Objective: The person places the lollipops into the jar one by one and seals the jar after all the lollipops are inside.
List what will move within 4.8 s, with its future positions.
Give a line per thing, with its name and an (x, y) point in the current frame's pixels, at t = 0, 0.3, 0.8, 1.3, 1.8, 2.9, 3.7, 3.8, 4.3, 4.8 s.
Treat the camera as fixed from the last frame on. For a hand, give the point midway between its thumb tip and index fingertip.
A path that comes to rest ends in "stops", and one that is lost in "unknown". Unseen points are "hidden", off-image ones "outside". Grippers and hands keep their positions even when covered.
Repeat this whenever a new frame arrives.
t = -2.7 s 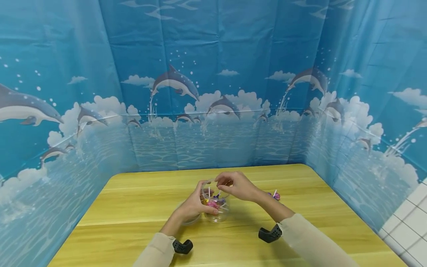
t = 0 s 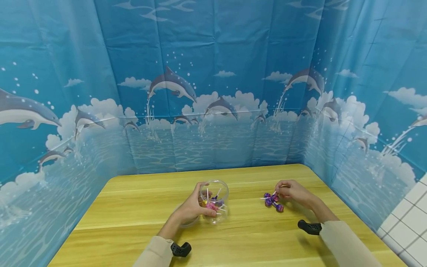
purple lollipop: (268, 202) (267, 196) (258, 192) (246, 189) (234, 181) (219, 203) hidden hidden hidden hidden
right hand: (282, 191) (281, 186) (274, 183) (261, 179) (250, 172) (225, 182) (237, 184) (241, 185) (261, 189) (267, 194)

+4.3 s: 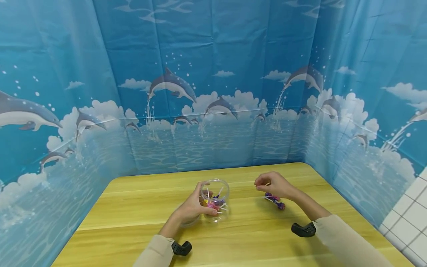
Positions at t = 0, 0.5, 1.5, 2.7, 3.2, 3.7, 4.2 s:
pink lollipop: hidden hidden (274, 195) (250, 182) (235, 179) (217, 189) (215, 205)
right hand: (262, 187) (268, 193) (274, 189) (264, 174) (249, 171) (229, 179) (221, 180)

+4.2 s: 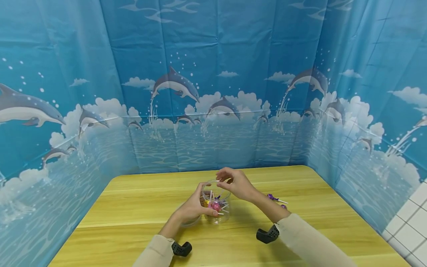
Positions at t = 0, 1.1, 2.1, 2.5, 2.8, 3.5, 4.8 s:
purple lollipop: (271, 197) (271, 197) (271, 197) (271, 197) (270, 197) (271, 190) (249, 182)
right hand: (223, 180) (240, 184) (275, 187) (288, 200) (288, 201) (288, 195) (267, 185)

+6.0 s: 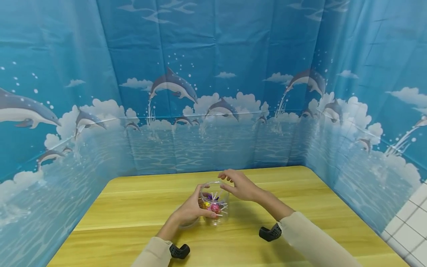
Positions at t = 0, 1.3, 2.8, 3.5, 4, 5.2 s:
purple lollipop: (281, 210) (281, 210) (275, 205) (256, 194) (249, 186) (214, 186)
right hand: (225, 182) (250, 186) (272, 197) (269, 188) (265, 181) (229, 180)

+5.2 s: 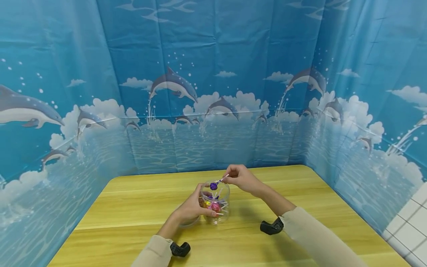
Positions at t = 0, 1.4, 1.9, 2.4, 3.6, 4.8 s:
clear plastic jar lid: (189, 220) (189, 220) (189, 220) (188, 215) (197, 189) (219, 189)
left hand: (220, 197) (221, 198) (207, 197) (194, 213) (205, 183) (234, 189)
right hand: (230, 179) (225, 187) (222, 193) stops

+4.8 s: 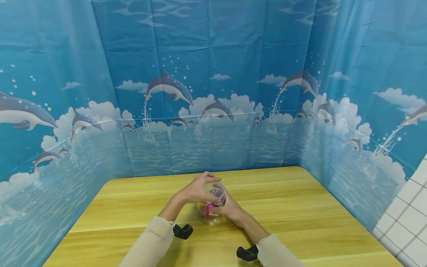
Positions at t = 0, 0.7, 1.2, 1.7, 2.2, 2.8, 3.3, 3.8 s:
left hand: (228, 189) (230, 191) (222, 188) (217, 187) (217, 189) (215, 189) (214, 187) (216, 190)

